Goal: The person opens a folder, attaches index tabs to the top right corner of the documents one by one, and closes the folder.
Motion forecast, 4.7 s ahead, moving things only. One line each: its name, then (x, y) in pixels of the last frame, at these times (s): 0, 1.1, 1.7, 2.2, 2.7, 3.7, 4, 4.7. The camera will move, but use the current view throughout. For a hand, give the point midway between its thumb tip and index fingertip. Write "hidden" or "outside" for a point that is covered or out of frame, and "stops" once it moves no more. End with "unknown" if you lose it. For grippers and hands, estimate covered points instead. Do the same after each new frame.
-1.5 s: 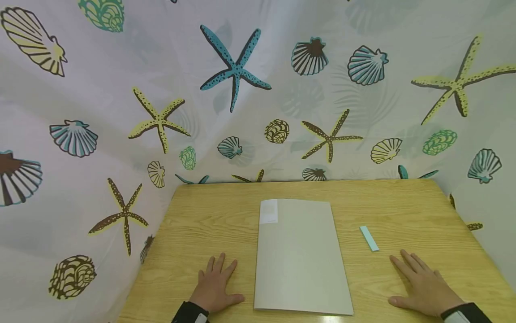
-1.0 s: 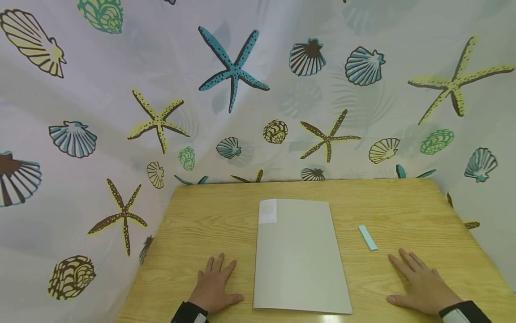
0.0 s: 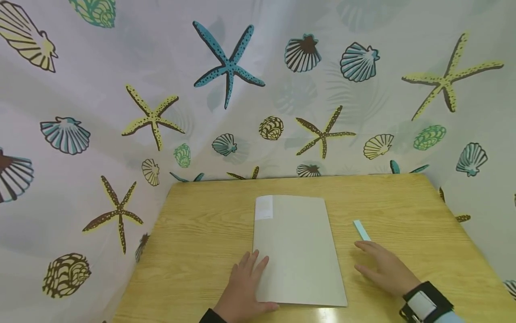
beige document folder: (296, 249) (295, 250) (302, 246) (309, 242) (307, 241) (281, 254) (267, 249) (261, 249)
left hand: (274, 274) (284, 279) (284, 276) (287, 272) (285, 272) (260, 265) (247, 268) (213, 267)
right hand: (351, 249) (332, 248) (337, 242) unknown

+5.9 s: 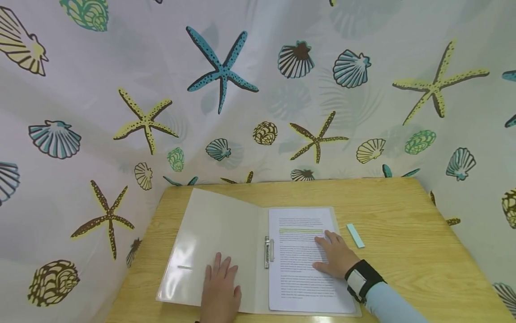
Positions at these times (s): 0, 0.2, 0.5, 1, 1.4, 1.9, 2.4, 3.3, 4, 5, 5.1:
beige document folder: (256, 253) (257, 251) (257, 244) (258, 246) (260, 249) (260, 249) (259, 247) (253, 242) stops
light blue index tab pad: (356, 236) (356, 236) (356, 236) (356, 236) (356, 236) (356, 236) (356, 236) (354, 232) (355, 232) (322, 226) (318, 228)
left hand: (240, 270) (260, 269) (276, 264) (278, 256) (278, 255) (277, 255) (277, 256) (279, 253) (286, 248) (290, 233) (288, 232)
right hand: (313, 247) (313, 247) (313, 247) (313, 247) (313, 247) (313, 246) (313, 246) (347, 228) (354, 233) (323, 226) (319, 229)

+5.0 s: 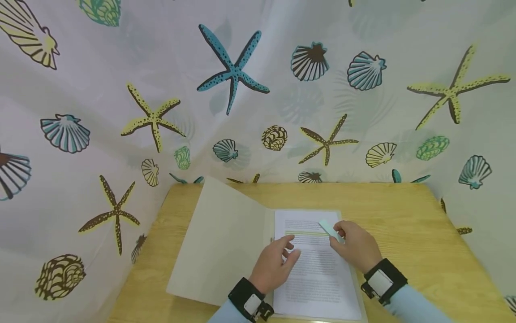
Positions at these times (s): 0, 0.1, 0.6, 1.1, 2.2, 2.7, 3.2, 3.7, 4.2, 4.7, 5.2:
light blue index tab pad: (330, 231) (325, 233) (311, 249) (307, 252) (300, 249) (300, 248) (301, 249) (301, 252) (303, 253) (302, 255) (304, 249)
left hand: (297, 238) (295, 237) (299, 235) (296, 240) (302, 245) (300, 242) (298, 242) (304, 248) (300, 248) (298, 250) (294, 247)
right hand: (331, 231) (326, 234) (311, 247) (303, 246) (308, 241) (308, 240) (307, 240) (306, 245) (306, 250) (307, 251) (310, 246)

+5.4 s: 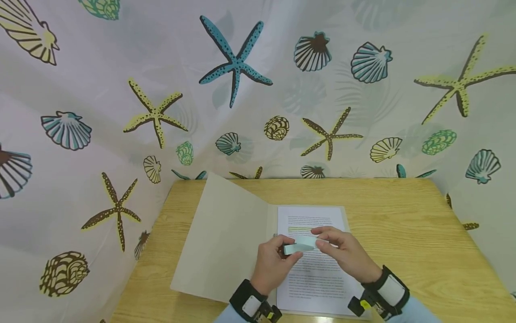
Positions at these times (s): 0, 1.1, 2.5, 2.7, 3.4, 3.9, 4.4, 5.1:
light blue index tab pad: (306, 243) (303, 253) (369, 202) (363, 203) (356, 200) stops
single translucent blue index tab: (293, 249) (297, 238) (286, 251) (285, 251) (289, 252) (294, 254) (302, 253) (305, 240)
left hand: (300, 244) (298, 234) (282, 243) (282, 243) (286, 243) (293, 247) (300, 246) (304, 242)
right hand: (314, 240) (304, 240) (367, 201) (362, 202) (358, 200) (320, 208) (295, 235) (303, 232)

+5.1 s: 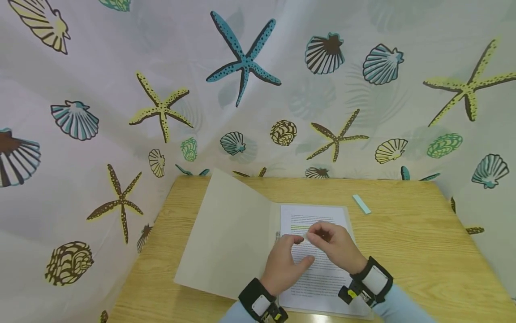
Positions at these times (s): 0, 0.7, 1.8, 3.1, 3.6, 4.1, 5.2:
single translucent blue index tab: (309, 240) (338, 209) (331, 214) (331, 218) hidden hidden hidden
left hand: (307, 242) (319, 237) (323, 243) stops
right hand: (307, 232) (337, 202) (329, 209) (329, 212) stops

